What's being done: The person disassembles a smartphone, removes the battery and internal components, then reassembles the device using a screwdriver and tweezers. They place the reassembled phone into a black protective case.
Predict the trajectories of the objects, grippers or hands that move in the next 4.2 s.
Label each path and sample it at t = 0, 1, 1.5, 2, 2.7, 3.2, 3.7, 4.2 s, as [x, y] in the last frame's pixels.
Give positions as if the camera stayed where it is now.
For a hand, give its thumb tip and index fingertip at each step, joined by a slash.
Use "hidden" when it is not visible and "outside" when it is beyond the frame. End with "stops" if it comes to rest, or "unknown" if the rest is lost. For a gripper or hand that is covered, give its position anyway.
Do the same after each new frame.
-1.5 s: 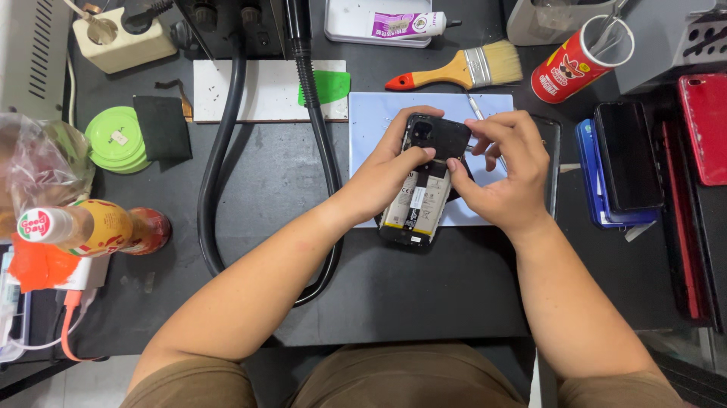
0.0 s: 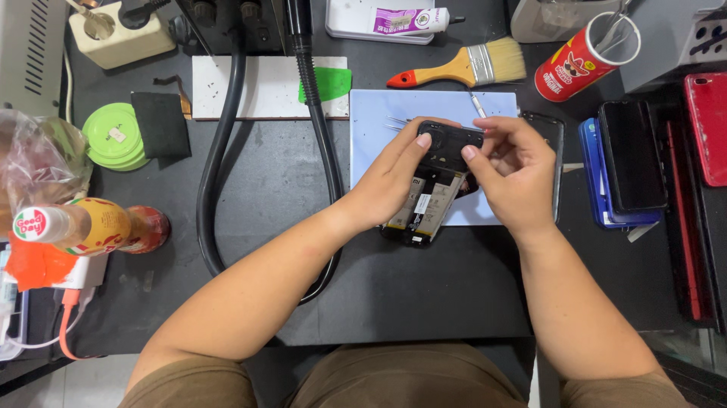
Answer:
opened smartphone with exposed battery: [433, 184] [437, 197] [437, 193] [438, 194] [430, 189] [422, 152] [457, 172] [437, 191]
left hand: [425, 136]/[457, 130] [430, 146]/[466, 131] [421, 147]/[459, 130] [429, 152]/[465, 133] [419, 135]/[453, 125] [381, 110]/[410, 93] [375, 98]/[376, 56] [403, 114]/[393, 70]
right hand: [466, 151]/[474, 128] [468, 159]/[457, 147] [471, 171]/[458, 168] [481, 162]/[461, 150] [465, 160]/[451, 145] [433, 176]/[456, 123] [458, 212]/[458, 135] [452, 223]/[428, 163]

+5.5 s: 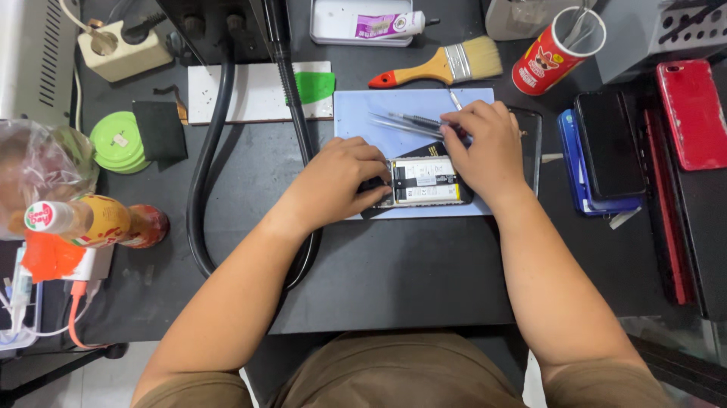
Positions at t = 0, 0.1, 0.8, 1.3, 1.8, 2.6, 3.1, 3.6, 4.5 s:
precision screwdriver with red cap: [436, 125] [435, 124] [427, 131] [425, 146] [437, 135] [442, 136] [447, 135] [448, 143] [446, 147]
left hand: [385, 195]/[383, 184] [385, 195]/[383, 183] [376, 148]/[372, 129] [371, 144]/[372, 136] [385, 160]/[386, 152] [387, 160]/[384, 158] [384, 153]/[385, 146] [390, 167]/[388, 160] [390, 166]/[390, 158]
right hand: [444, 130]/[443, 122] [444, 130]/[444, 123] [441, 131]/[445, 130] [434, 145]/[443, 134] [438, 137]/[454, 115] [444, 137]/[487, 110] [451, 137]/[499, 114] [450, 147]/[500, 123] [445, 151]/[496, 130]

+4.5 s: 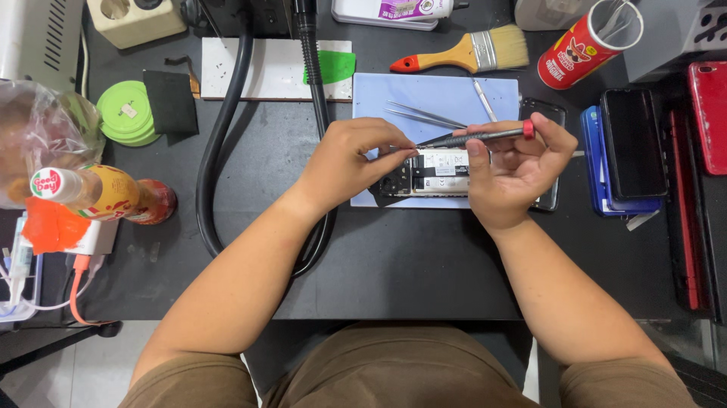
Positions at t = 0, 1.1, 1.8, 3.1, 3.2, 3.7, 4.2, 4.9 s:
precision screwdriver with red cap: [475, 137] [455, 137] [436, 143] [431, 144] [436, 144] [431, 147] [437, 145] [448, 143]
left hand: [411, 155]/[411, 146] [397, 184]/[389, 138] [398, 194]/[394, 169] [390, 195]/[390, 169] [391, 195]/[391, 169] [390, 195]/[391, 169] [395, 184]/[392, 160] [406, 166]/[399, 159]
right hand: [470, 142]/[528, 122] [446, 146]/[494, 119] [429, 152]/[456, 117] [430, 156]/[448, 124] [427, 153]/[449, 122] [420, 163]/[439, 132] [426, 158]/[455, 121] [430, 155]/[475, 123]

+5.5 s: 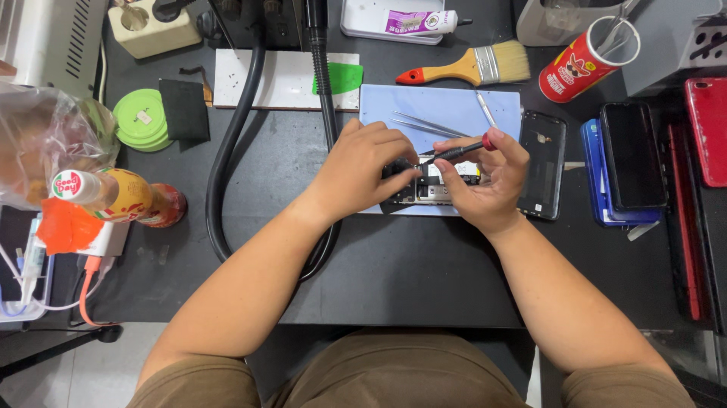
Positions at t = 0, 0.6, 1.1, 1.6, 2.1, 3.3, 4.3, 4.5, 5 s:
precision screwdriver with red cap: [457, 152] [457, 153] [460, 153] [461, 153] [473, 143] [467, 151] [431, 163] [424, 166] [422, 167]
left hand: [415, 177]/[408, 166] [415, 174]/[407, 166] [416, 173]/[409, 168] [413, 177]/[407, 168] [412, 166]/[407, 158] [412, 169]/[408, 161] [394, 207]/[395, 155] [394, 208]/[394, 156] [396, 200]/[398, 160]
right hand: [438, 162]/[487, 133] [439, 163]/[488, 136] [439, 164]/[492, 135] [441, 163]/[494, 137] [456, 153]/[519, 124] [448, 161]/[502, 138] [417, 177]/[449, 144] [412, 180]/[442, 148] [418, 173]/[434, 146]

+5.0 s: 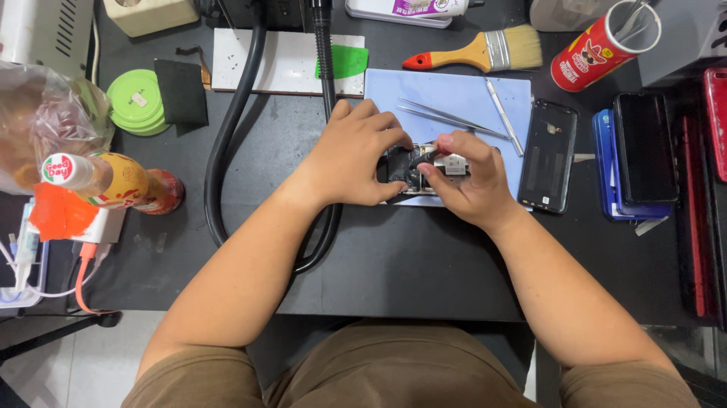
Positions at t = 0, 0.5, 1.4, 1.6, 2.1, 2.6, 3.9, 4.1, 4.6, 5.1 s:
precision screwdriver with red cap: [428, 158] [426, 157] [425, 159] [430, 150] [464, 133] [462, 140] [464, 144] [470, 142] [463, 145] [459, 143]
left hand: [400, 191]/[403, 150] [397, 186]/[402, 149] [394, 184]/[401, 152] [397, 185]/[400, 147] [415, 163]/[407, 150] [414, 159]/[405, 152] stops
right hand: [424, 163]/[442, 136] [427, 163]/[445, 140] [416, 171]/[434, 145] [425, 163]/[451, 131] [443, 148]/[497, 111] [442, 151]/[493, 126] [447, 151]/[502, 131] [456, 148]/[514, 131] [445, 152]/[499, 131] [441, 155]/[492, 135]

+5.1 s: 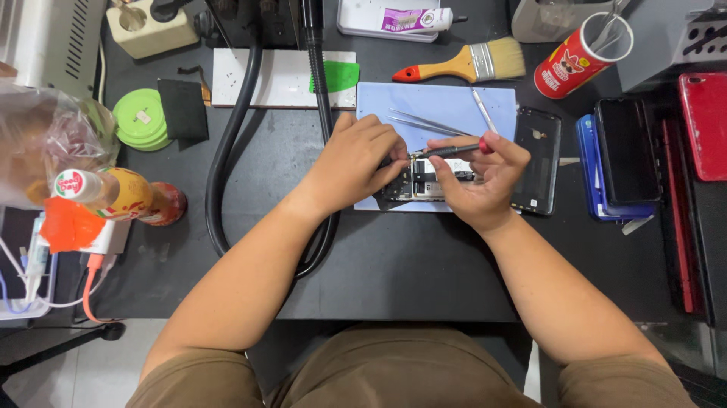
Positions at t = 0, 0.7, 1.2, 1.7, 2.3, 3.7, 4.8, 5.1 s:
opened smartphone with exposed battery: [429, 178] [446, 178] stops
precision screwdriver with red cap: [450, 151] [458, 143] [434, 139] [420, 154] [412, 157] [450, 124] [462, 116] [470, 115]
left hand: [405, 167]/[398, 156] [397, 215]/[382, 160] [394, 217]/[382, 159] [394, 215]/[380, 157] [393, 217]/[379, 159] [414, 180]/[401, 129] [399, 143]/[397, 141] [404, 137]/[400, 136]
right hand: [434, 162]/[480, 142] [445, 152]/[488, 121] [419, 152]/[450, 117] [409, 163]/[430, 131] [417, 161]/[419, 140] [434, 141]/[476, 97] [445, 131]/[507, 86] [452, 127]/[514, 87]

